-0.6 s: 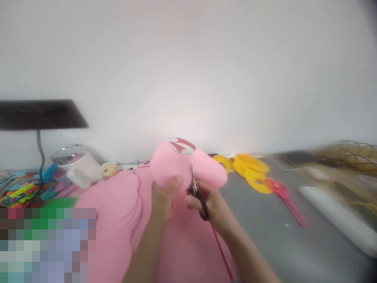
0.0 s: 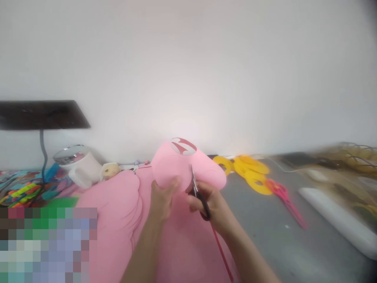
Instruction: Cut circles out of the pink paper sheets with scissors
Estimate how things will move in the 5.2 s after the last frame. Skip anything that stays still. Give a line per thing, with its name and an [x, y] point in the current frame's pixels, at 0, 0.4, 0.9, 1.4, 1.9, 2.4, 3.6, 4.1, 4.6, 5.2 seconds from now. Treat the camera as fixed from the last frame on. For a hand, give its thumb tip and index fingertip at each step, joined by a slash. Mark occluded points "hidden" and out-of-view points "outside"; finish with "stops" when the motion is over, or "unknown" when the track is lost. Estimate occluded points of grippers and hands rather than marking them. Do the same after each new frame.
pink paper piece with holes: [185, 165] [185, 165] [186, 166] [186, 167] [186, 168] [187, 167] [186, 167] [187, 168] [187, 168] [189, 172]
left hand: [181, 175]/[178, 176] [180, 174]/[178, 177] [185, 177]/[177, 193] [188, 182]/[175, 197] [187, 185]/[174, 198] [186, 182]/[176, 196] [184, 177]/[178, 193] [186, 184]/[177, 198] [187, 181]/[184, 184] [176, 172]/[169, 192]
right hand: [185, 198]/[190, 199] [185, 198]/[190, 200] [186, 198]/[188, 201] [186, 200]/[197, 199] [186, 200]/[195, 200] [187, 199]/[192, 199] [183, 201]/[184, 201] [183, 200]/[192, 200] [186, 198]/[193, 200] [191, 189]/[189, 203]

